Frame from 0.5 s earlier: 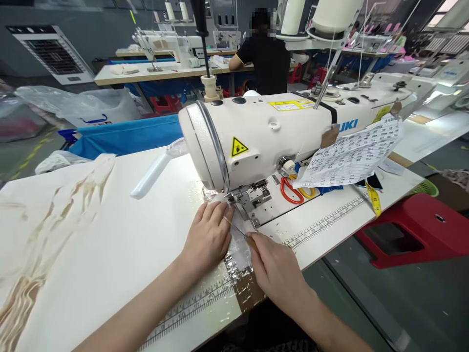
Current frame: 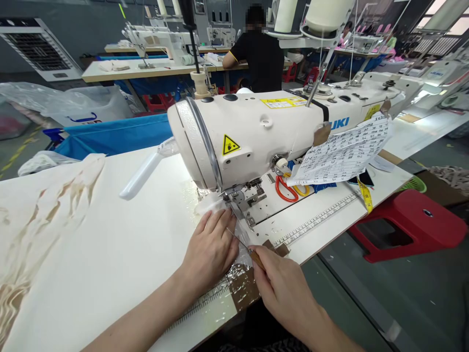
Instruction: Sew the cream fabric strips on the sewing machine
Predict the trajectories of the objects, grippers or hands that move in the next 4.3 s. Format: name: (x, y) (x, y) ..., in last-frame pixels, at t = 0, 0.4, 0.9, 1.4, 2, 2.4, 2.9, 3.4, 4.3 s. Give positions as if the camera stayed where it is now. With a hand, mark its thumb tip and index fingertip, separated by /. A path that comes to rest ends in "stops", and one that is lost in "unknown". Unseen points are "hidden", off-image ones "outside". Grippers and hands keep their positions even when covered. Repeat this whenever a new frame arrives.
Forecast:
wooden-handled awl: (251, 253) (275, 250) (276, 250) (274, 246) (241, 243) (240, 236) (240, 247) (248, 245) (248, 240)
cream fabric strip: (236, 233) (242, 234) (234, 223) (216, 209) (204, 198) (204, 195) (202, 188) (197, 190) (197, 190)
left hand: (236, 235)/(237, 217) (237, 235)/(237, 217) (234, 239)/(238, 218) (235, 237)/(238, 216) (230, 225)/(232, 209) (229, 224)/(230, 208) (220, 218)/(226, 205) outside outside
right hand: (259, 262)/(246, 253) (276, 256)/(273, 268) (278, 257)/(274, 266) (278, 252)/(270, 230) (241, 243)/(233, 233) (242, 240)/(234, 230) (242, 253)/(233, 243) (250, 255)/(245, 243) (251, 253)/(248, 239)

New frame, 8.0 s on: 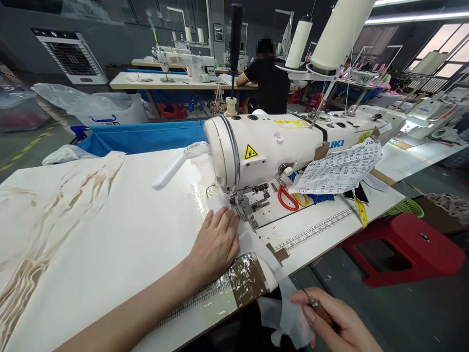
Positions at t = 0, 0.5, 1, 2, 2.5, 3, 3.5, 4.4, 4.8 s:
wooden-handled awl: (314, 303) (292, 283) (278, 289) (274, 287) (270, 280) (254, 300) (254, 234) (242, 225) (241, 223)
cream fabric strip: (270, 269) (265, 268) (252, 267) (249, 259) (250, 259) (235, 258) (245, 238) (235, 233) (235, 234)
left hand: (237, 233)/(240, 217) (238, 232)/(240, 216) (229, 227)/(236, 214) (235, 234)/(240, 217) (234, 231)/(238, 214) (224, 212)/(230, 213) (229, 211)/(229, 212) (225, 212)/(224, 212) (224, 212)/(223, 215)
right hand: (303, 301)/(287, 296) (286, 283)/(272, 280) (271, 294)/(256, 295) (267, 286)/(254, 290) (265, 281)/(251, 281) (251, 310)/(231, 291) (257, 238)/(250, 230) (245, 237)/(240, 227) (244, 236)/(240, 226)

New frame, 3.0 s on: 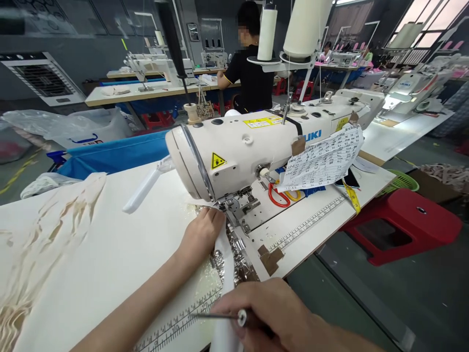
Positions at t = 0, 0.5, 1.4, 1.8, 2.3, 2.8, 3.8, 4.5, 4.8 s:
wooden-handled awl: (241, 317) (247, 238) (235, 230) (234, 227) (274, 299) (283, 308) (279, 281) (256, 263) (248, 255)
cream fabric strip: (227, 268) (238, 243) (228, 239) (229, 240) (244, 260) (249, 263) (257, 280) (244, 275) (238, 269)
left hand: (215, 220)/(222, 219) (219, 218)/(220, 219) (216, 219)/(215, 218) (214, 219)/(215, 222) (216, 229)/(229, 223) (220, 237)/(232, 223) (216, 228)/(228, 220) (212, 231)/(228, 222) (214, 230)/(227, 217)
right hand: (238, 328)/(216, 311) (250, 242)/(242, 234) (238, 242)/(233, 232) (238, 241)/(233, 231) (282, 304)/(266, 301) (291, 314)/(273, 307) (273, 288)/(263, 288) (262, 270)/(248, 267) (257, 263)/(242, 256)

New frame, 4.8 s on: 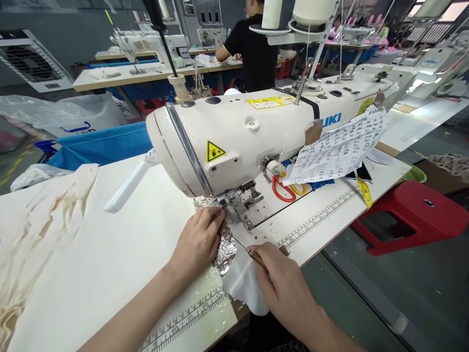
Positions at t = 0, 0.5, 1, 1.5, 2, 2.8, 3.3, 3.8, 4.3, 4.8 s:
wooden-handled awl: (251, 253) (243, 245) (203, 288) (243, 235) (236, 227) (236, 228) (235, 227) (234, 225) (234, 225) (261, 276)
cream fabric strip: (240, 268) (235, 262) (216, 256) (225, 247) (221, 242) (221, 241) (222, 243) (222, 244) (222, 243) (237, 273)
left hand: (215, 227)/(228, 213) (217, 227)/(229, 217) (221, 218)/(224, 221) (219, 210)/(219, 214) (219, 209)/(217, 213) (217, 211)/(217, 214) (218, 212)/(218, 212) (211, 214)/(215, 211) (213, 213)/(214, 214) (221, 226)/(229, 217)
right hand: (261, 262)/(244, 254) (255, 254)/(239, 248) (217, 292)/(193, 281) (246, 243)/(241, 230) (239, 237)/(235, 229) (241, 236)/(235, 228) (239, 235)/(235, 228) (239, 234)/(234, 227) (239, 235)/(234, 226) (275, 285)/(260, 277)

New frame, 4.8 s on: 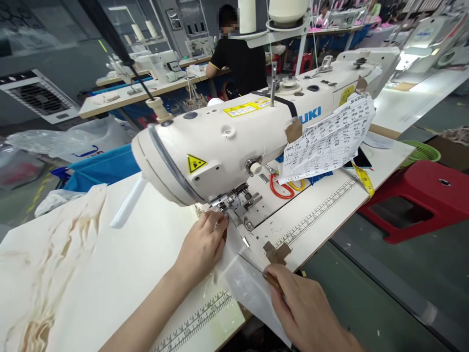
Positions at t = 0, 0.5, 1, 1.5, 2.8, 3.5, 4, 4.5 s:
wooden-handled awl: (266, 275) (273, 273) (265, 261) (253, 254) (252, 257) (280, 246) (280, 246) (269, 246)
cream fabric strip: (242, 274) (247, 275) (248, 269) (246, 258) (237, 243) (234, 238) (222, 223) (203, 215)
left hand: (223, 230)/(230, 220) (225, 239)/(233, 220) (229, 238)/(231, 216) (233, 247)/(236, 222) (237, 243)/(236, 224) (233, 245)/(236, 224) (237, 247)/(238, 226) (234, 237)/(233, 217)
right hand: (280, 282)/(264, 276) (286, 277)/(267, 266) (279, 266)/(263, 259) (268, 261)/(253, 254) (261, 265)/(248, 258) (278, 250)/(271, 253) (278, 251)/(270, 252) (272, 253)/(261, 245)

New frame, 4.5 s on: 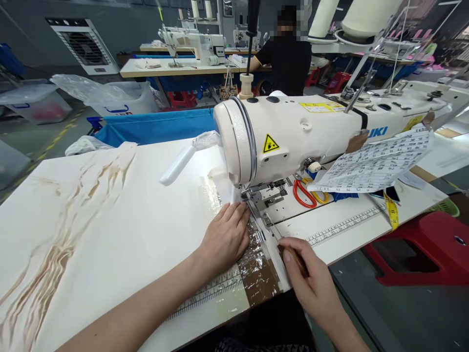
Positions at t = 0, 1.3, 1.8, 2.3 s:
wooden-handled awl: (287, 245) (260, 240) (270, 234) (268, 240)
cream fabric strip: (232, 198) (224, 182) stops
cream fabric strip: hidden hidden (1, 333) outside
left hand: (249, 227)/(251, 209) (234, 214)/(241, 201) outside/(7, 329) outside
right hand: (288, 253)/(278, 243) (260, 249)/(252, 238) (273, 245)/(268, 227) (260, 254)/(257, 240)

